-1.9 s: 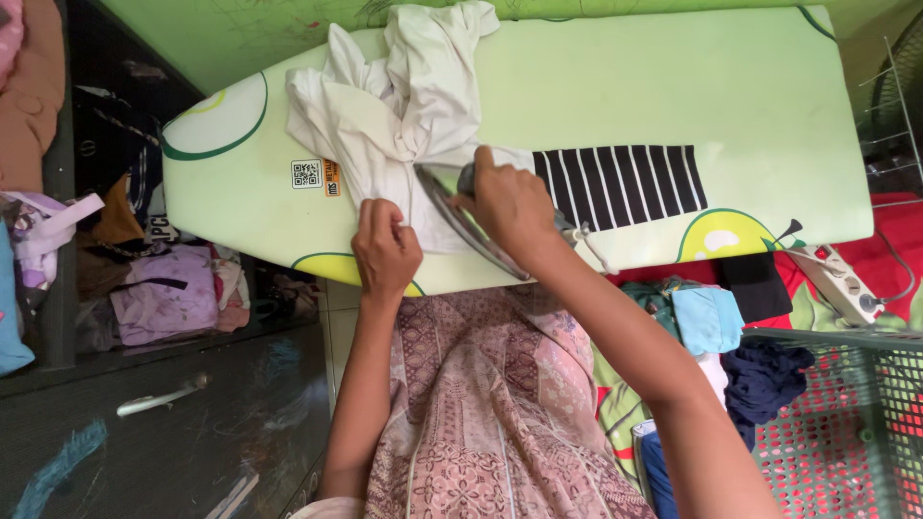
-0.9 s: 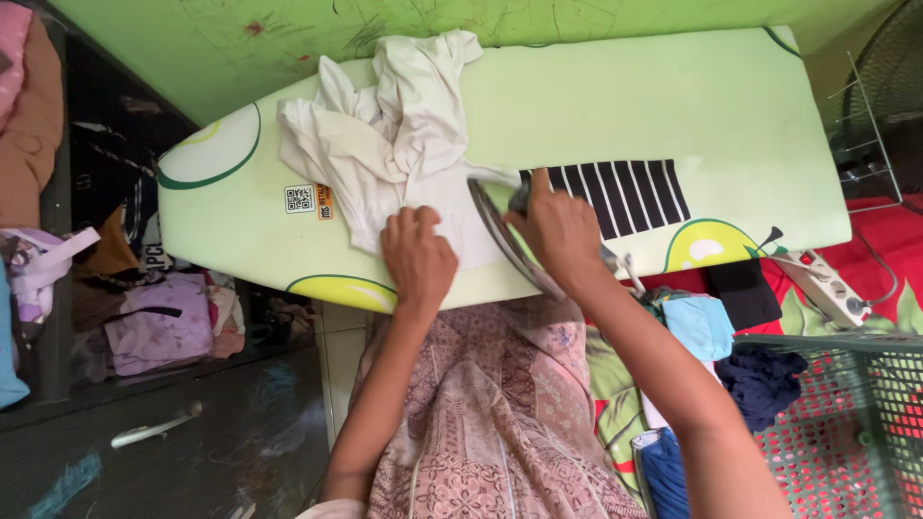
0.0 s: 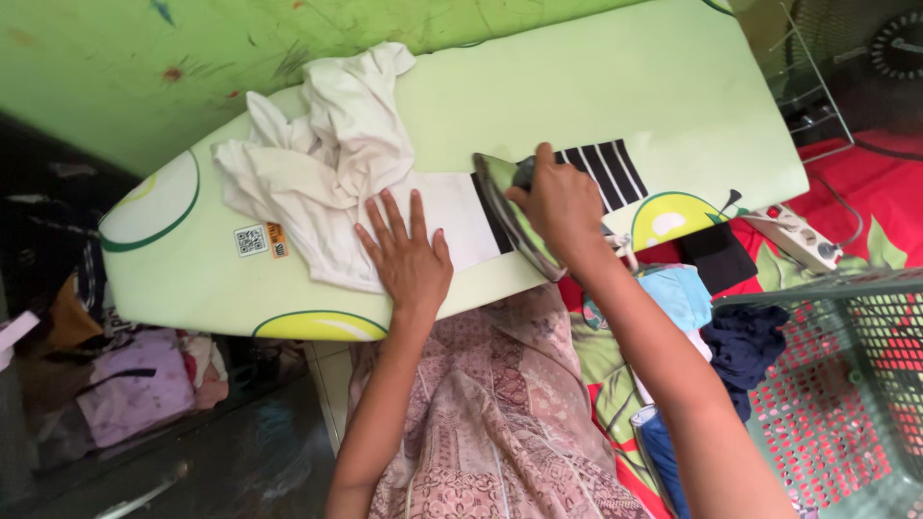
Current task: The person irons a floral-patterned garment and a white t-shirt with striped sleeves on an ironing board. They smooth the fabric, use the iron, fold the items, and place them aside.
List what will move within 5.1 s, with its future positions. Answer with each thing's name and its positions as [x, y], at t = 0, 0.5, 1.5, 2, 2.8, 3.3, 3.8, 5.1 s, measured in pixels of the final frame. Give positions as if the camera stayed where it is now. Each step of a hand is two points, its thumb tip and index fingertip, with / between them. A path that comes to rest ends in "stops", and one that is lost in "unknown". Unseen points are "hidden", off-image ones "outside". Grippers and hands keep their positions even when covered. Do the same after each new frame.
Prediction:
grey clothes iron: [531, 209] [645, 150] [741, 118] stops
white t-shirt with striped sleeves: [343, 173] [343, 173] [351, 190] [467, 137] [359, 163] [356, 168] [349, 163] [348, 176]
left hand: [441, 230]/[411, 192] [551, 216]/[518, 173] [515, 230]/[487, 195] [545, 29]/[558, 24] [103, 168]/[98, 141] [442, 257]/[448, 224] [349, 240]/[357, 223] [441, 206]/[427, 182]
right hand: [508, 192]/[545, 167] [616, 127]/[664, 103] [703, 160]/[745, 160] [467, 237]/[493, 201] [505, 216]/[482, 185] [467, 260]/[472, 222] [563, 204]/[556, 179] [608, 202]/[629, 173]

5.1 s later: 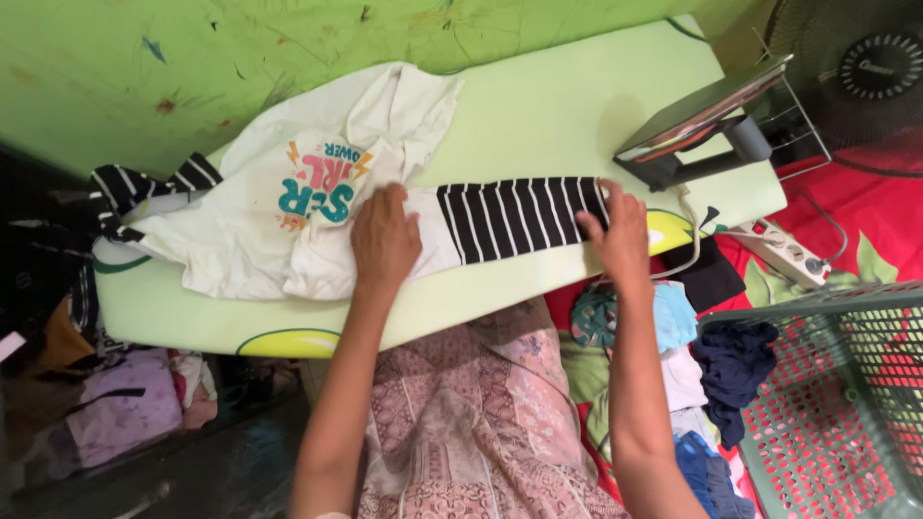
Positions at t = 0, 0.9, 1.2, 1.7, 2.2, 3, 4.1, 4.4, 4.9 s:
grey clothes iron: [699, 130] [700, 119] [640, 151] [607, 181] [577, 197] [543, 198] [527, 186] [542, 212] [535, 209]
left hand: [420, 215]/[406, 192] [480, 250]/[434, 180] [480, 249]/[435, 181] [481, 248]/[437, 179] [471, 240]/[438, 181] [447, 226]/[437, 182] stops
right hand: [584, 209]/[603, 181] [704, 140]/[730, 134] [631, 146]/[667, 138] [570, 181]/[612, 159] [540, 212]/[576, 180] [504, 213]/[541, 182] [497, 200]/[533, 171] [514, 234]/[544, 202] [503, 224]/[539, 190]

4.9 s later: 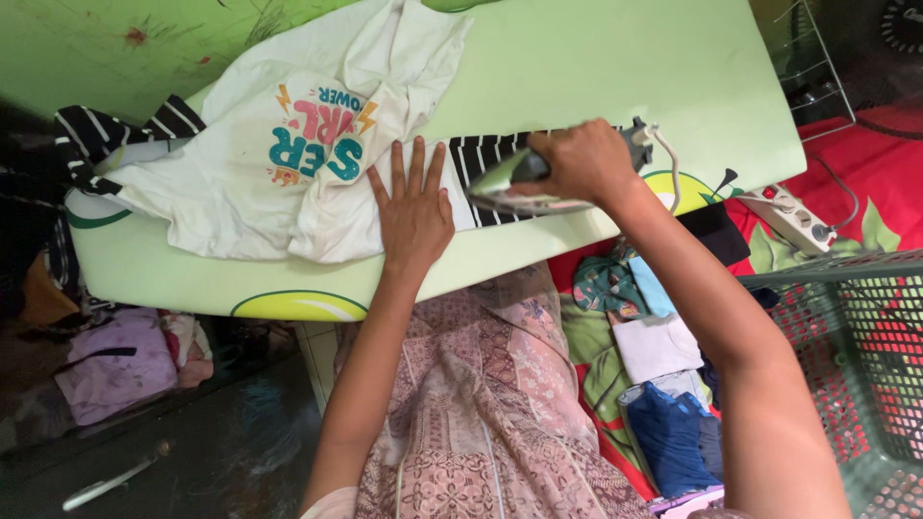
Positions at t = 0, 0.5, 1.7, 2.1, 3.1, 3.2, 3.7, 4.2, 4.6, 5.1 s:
grey clothes iron: [552, 176] [505, 168] [617, 164] [524, 196] [440, 213] [466, 220] [448, 208] [448, 205] [436, 179] [457, 173]
left hand: [444, 190]/[438, 144] [442, 191]/[431, 143] [405, 180]/[388, 139] [381, 180]/[368, 143] [338, 169]/[340, 142] [338, 168]/[340, 143] [334, 163]/[346, 143] [332, 164]/[347, 147] [342, 167]/[348, 144] [349, 166]/[348, 141]
right hand: [509, 191]/[548, 155] [472, 148]/[518, 124] [597, 137]/[646, 127] [503, 180]/[543, 162] [414, 211]/[442, 180] [435, 227]/[461, 192] [419, 230]/[441, 189] [419, 228]/[444, 186] [404, 175]/[439, 138] [424, 157]/[462, 130]

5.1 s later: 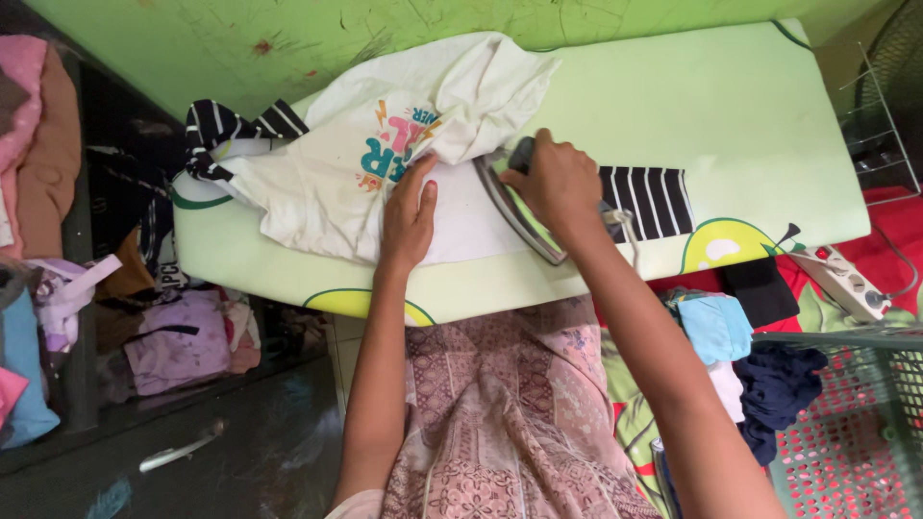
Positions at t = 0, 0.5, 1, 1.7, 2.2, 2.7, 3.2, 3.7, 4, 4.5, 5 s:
grey clothes iron: [534, 199] [513, 255] [550, 253] [723, 169] [759, 164] [759, 164] [759, 164] [752, 161] [749, 155] [585, 214] [530, 192]
white t-shirt with striped sleeves: [397, 147] [397, 147] [397, 147] [397, 147] [399, 146] [402, 164] [404, 239] [408, 232] [414, 237] [420, 236] [421, 232]
left hand: [431, 181]/[432, 157] [422, 177]/[431, 155] [444, 191]/[442, 163] [565, 246]/[541, 186] [448, 199]/[478, 170] [416, 192]/[394, 196] [414, 152]/[405, 144] [435, 143]/[414, 141] [433, 147]/[411, 150] stops
right hand: [502, 180]/[543, 159] [479, 247]/[519, 223] [523, 248]/[557, 226] [698, 150]/[750, 131] [643, 253]/[648, 214] [685, 193]/[686, 190] [690, 195]/[712, 173] [742, 173]/[757, 147] [740, 117]/[790, 104] [564, 187]/[599, 163] [510, 166]/[541, 149]

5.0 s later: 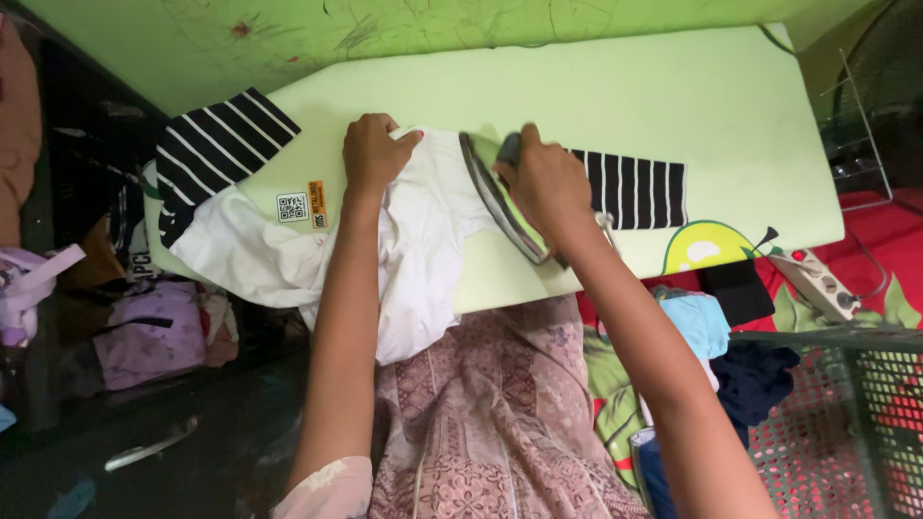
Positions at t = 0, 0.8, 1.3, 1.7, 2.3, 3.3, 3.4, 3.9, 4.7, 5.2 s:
grey clothes iron: [516, 193] [488, 206] [567, 198] [684, 201] [823, 179] [831, 177] stops
white t-shirt with striped sleeves: [404, 231] [402, 235] [405, 234] [398, 240] [422, 221] [466, 215] [481, 207] [915, 99] [543, 149] [510, 153]
left hand: [419, 137]/[392, 145] [409, 135]/[394, 145] [408, 138]/[393, 138] [405, 155]/[386, 147] [495, 109]/[462, 126] [387, 117]/[370, 115] [408, 77]/[394, 75] outside [402, 87]/[395, 34] [471, 263]/[462, 243]
right hand: [496, 166]/[527, 150] [465, 180]/[498, 164] [555, 163]/[591, 146] [679, 163]/[724, 155] [870, 198]/[838, 188] [563, 170]/[575, 159] [615, 186]/[636, 165] outside [441, 285]/[439, 243] [650, 194]/[677, 181]

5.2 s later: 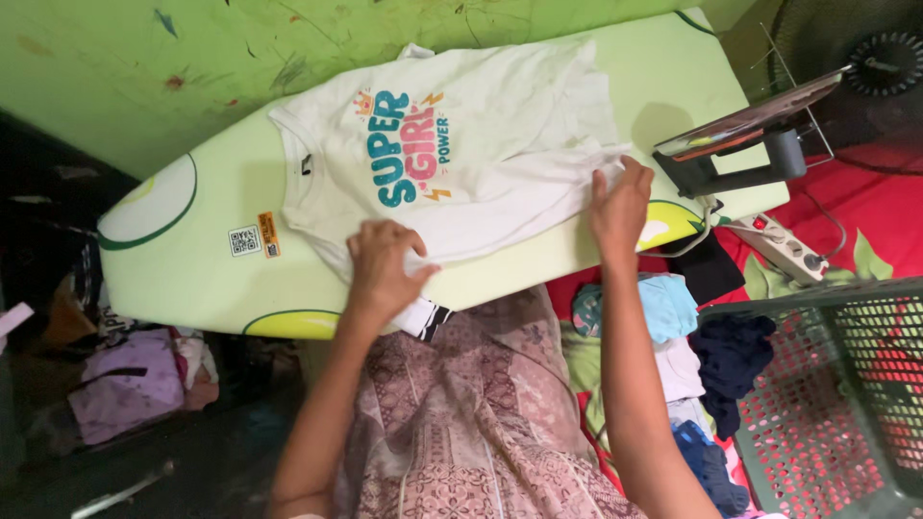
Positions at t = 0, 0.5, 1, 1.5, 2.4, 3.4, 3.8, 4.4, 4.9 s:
white t-shirt with striped sleeves: [447, 156] [446, 156] [463, 156] [481, 168] [500, 183] [532, 186] [520, 187] [518, 185] [512, 191]
left hand: [430, 266]/[417, 248] [429, 275]/[439, 261] [409, 280]/[415, 258] [494, 254]/[482, 235] [587, 49]/[599, 45] [564, 62]/[572, 42] [429, 73]/[406, 73] [407, 108]/[386, 97] [400, 90]/[373, 104]
right hand: [595, 177]/[618, 160] [621, 198]/[629, 193] [635, 183]/[648, 187] [643, 216]/[659, 221] [663, 247]/[679, 250] [657, 233]/[665, 225] [521, 47]/[524, 29] [533, 48]/[540, 5] [532, 83]/[532, 69]

